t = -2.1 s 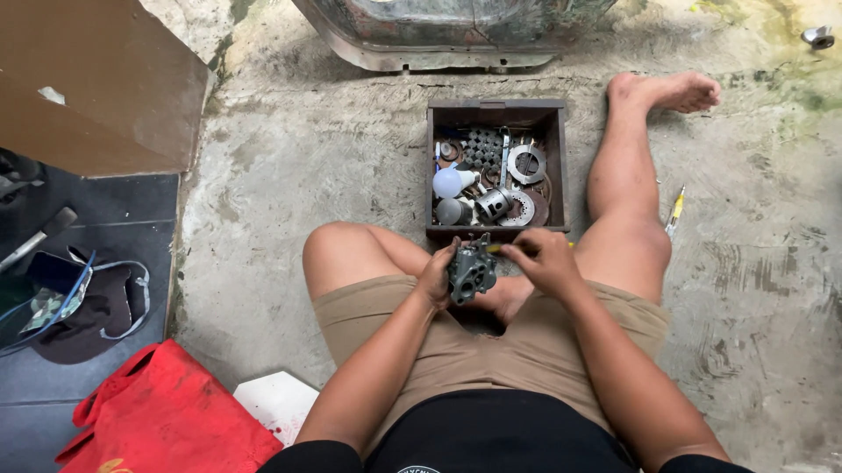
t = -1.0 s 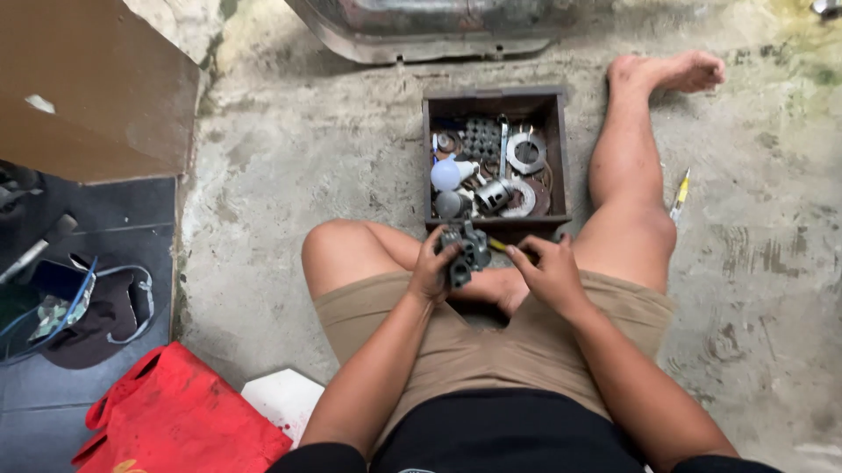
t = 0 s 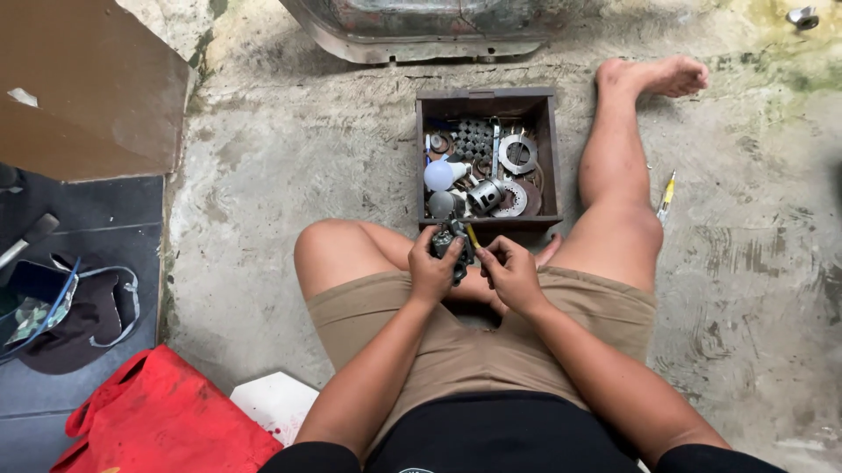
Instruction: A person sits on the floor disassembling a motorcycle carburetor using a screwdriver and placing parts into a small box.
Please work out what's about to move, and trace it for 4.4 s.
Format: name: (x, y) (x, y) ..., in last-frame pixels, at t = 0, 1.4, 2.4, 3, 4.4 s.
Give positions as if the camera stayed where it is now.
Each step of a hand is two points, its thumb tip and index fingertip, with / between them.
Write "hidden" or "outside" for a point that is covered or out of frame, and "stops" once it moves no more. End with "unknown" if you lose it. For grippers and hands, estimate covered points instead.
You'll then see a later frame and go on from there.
yellow-handled cleaning brush: (482, 258) (509, 250) (520, 223) (497, 250) (490, 271)
left hand: (463, 239)/(449, 230) (438, 235)/(447, 229) (437, 233)/(451, 226) (440, 223)/(448, 225) (455, 242)/(453, 224)
right hand: (482, 248)/(482, 258) (494, 255)/(502, 251) (502, 240)/(505, 236) (470, 267)/(477, 234) (491, 282)/(484, 278)

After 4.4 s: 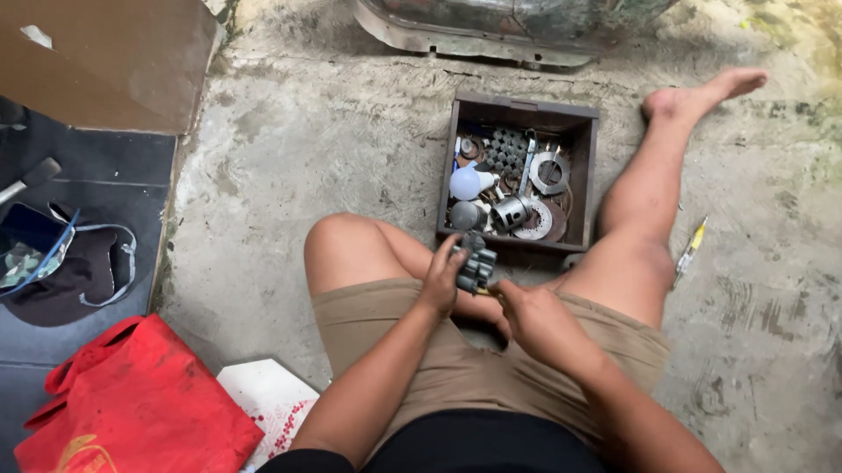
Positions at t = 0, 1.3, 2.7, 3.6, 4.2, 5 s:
gray metal carburetor body: (474, 264) (469, 269) (472, 260) (467, 275) (456, 259) (453, 256)
yellow-handled cleaning brush: (503, 297) (499, 301) (503, 300) (516, 277) (486, 306) (489, 297)
left hand: (468, 259)/(468, 240) (476, 254)/(474, 243) (469, 261)/(470, 228) (452, 249)/(467, 239) (439, 247)/(445, 223) (448, 244)/(444, 228)
right hand: (503, 309)/(496, 304) (494, 296)/(488, 299) (496, 295)/(487, 291) (502, 283)/(498, 272) (485, 312)/(485, 296) (483, 301)/(487, 296)

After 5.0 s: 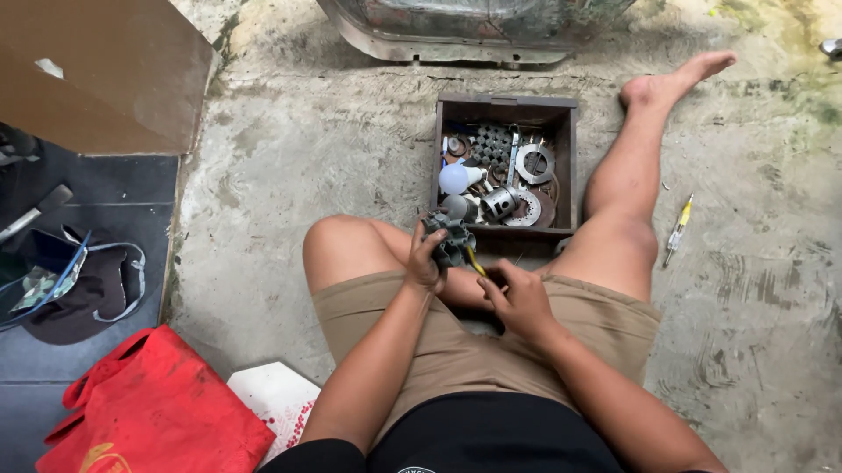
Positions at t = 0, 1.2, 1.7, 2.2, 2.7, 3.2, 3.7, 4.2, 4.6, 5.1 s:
gray metal carburetor body: (450, 242) (457, 250) (460, 254) (454, 249) (457, 248) (459, 256) (462, 251) stops
yellow-handled cleaning brush: (485, 279) (514, 260) (514, 266) (523, 248) (508, 255) (525, 246) (534, 239) (548, 230) (526, 251) (545, 238)
left hand: (444, 229)/(440, 215) (465, 236)/(456, 223) (470, 236)/(460, 226) (450, 227)/(447, 226) (445, 233)/(458, 224) (448, 238)/(465, 228) (448, 237)/(460, 223) (441, 235)/(456, 218) (442, 232)/(457, 221) (441, 230)/(456, 212)
right hand: (480, 283)/(484, 278) (494, 256)/(497, 257) (495, 261)/(501, 259) (503, 249)/(510, 245) (492, 260)/(499, 255) (497, 255)/(505, 249) (505, 252)/(515, 245) (519, 240)/(527, 235) (502, 260)/(511, 254) (515, 248)/(525, 242)

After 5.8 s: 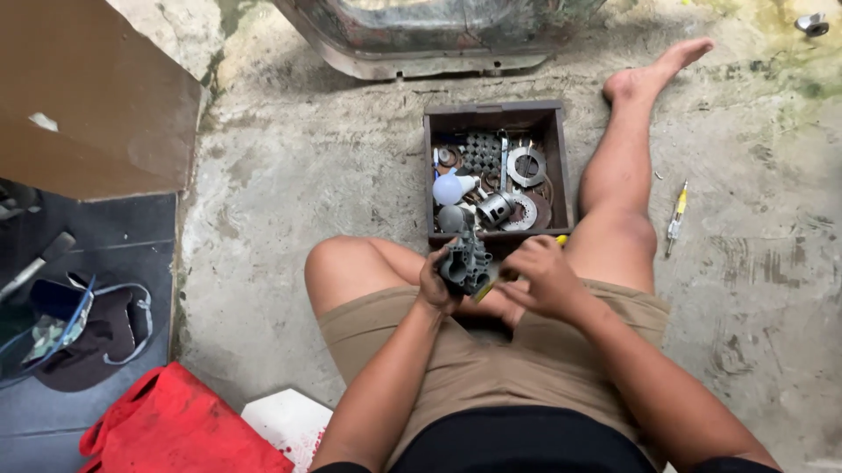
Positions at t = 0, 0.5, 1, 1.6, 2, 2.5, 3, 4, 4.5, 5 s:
yellow-handled cleaning brush: (520, 268) (520, 260) (538, 236) (539, 251) (517, 249) (525, 250) (546, 236) (521, 255) (524, 249) (539, 242)
left hand: (444, 246)/(463, 231) (437, 245)/(455, 241) (450, 242)/(470, 235) (449, 241)/(467, 233) (450, 240)/(461, 239) (445, 242)/(457, 240) (449, 244)/(461, 239) (449, 245)/(469, 239) (443, 243)/(460, 242) (431, 248)/(451, 251)
right hand: (504, 274)/(510, 261) (495, 274)/(505, 265) (508, 252)/(517, 241) (508, 262)/(517, 253) (500, 258)/(508, 248) (503, 265)/(508, 257) (517, 255)/(523, 246) (505, 264)/(511, 254) stops

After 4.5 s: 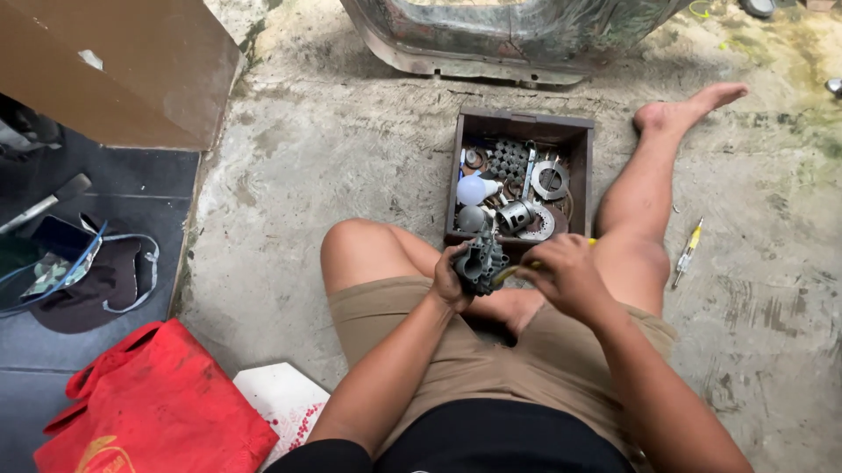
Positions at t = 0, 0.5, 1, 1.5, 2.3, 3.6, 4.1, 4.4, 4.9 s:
gray metal carburetor body: (482, 264) (475, 275) (473, 306) (452, 363) (424, 378) (438, 325) (411, 335) (407, 343) (418, 336)
yellow-handled cleaning brush: (543, 260) (564, 254) (539, 282) (547, 324) (473, 348) (670, 280) (676, 286) stops
left hand: (464, 243)/(481, 244) (455, 245)/(474, 251) (441, 287)/(477, 265) (416, 356)/(468, 299) (389, 375)/(427, 319) (328, 27)/(322, 26) (339, 46)/(325, 47) (340, 43)/(328, 44) (370, 30)/(354, 25)
right hand: (522, 272)/(529, 265) (531, 270)/(538, 262) (520, 298)/(523, 290) (516, 365)/(519, 350) (466, 365)/(469, 354) (637, 264)/(642, 252) (625, 207)/(621, 196) (624, 232)/(621, 222) (635, 270)/(634, 260)

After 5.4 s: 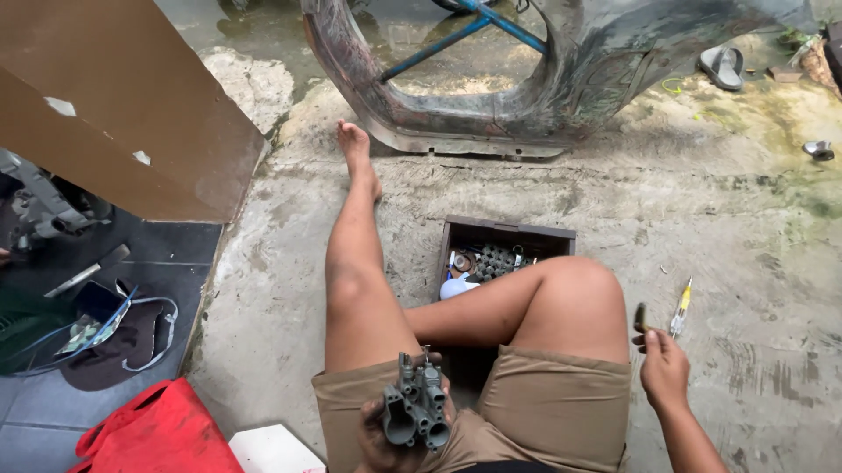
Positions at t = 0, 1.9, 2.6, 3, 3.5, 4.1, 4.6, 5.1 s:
gray metal carburetor body: (416, 405) (440, 331) (426, 334) (425, 329) (427, 331) (439, 325) stops
yellow-handled cleaning brush: (645, 335) (501, 296) (507, 283) (502, 326) (535, 294) (526, 309) (515, 324) (548, 294)
left hand: (344, 126)/(338, 123) (356, 234)/(369, 186) (396, 325)/(430, 286) (392, 321)/(429, 284) (387, 318)/(427, 290) (406, 323)/(440, 298) (413, 321)/(440, 296) (413, 317)/(438, 283)
right hand: (651, 335)/(641, 331) (475, 316)/(493, 308) (475, 309)/(483, 301) (476, 344)/(493, 331) (504, 320)/(518, 311) (494, 330)/(509, 321) (485, 340)/(501, 331) (509, 338)/(525, 327)

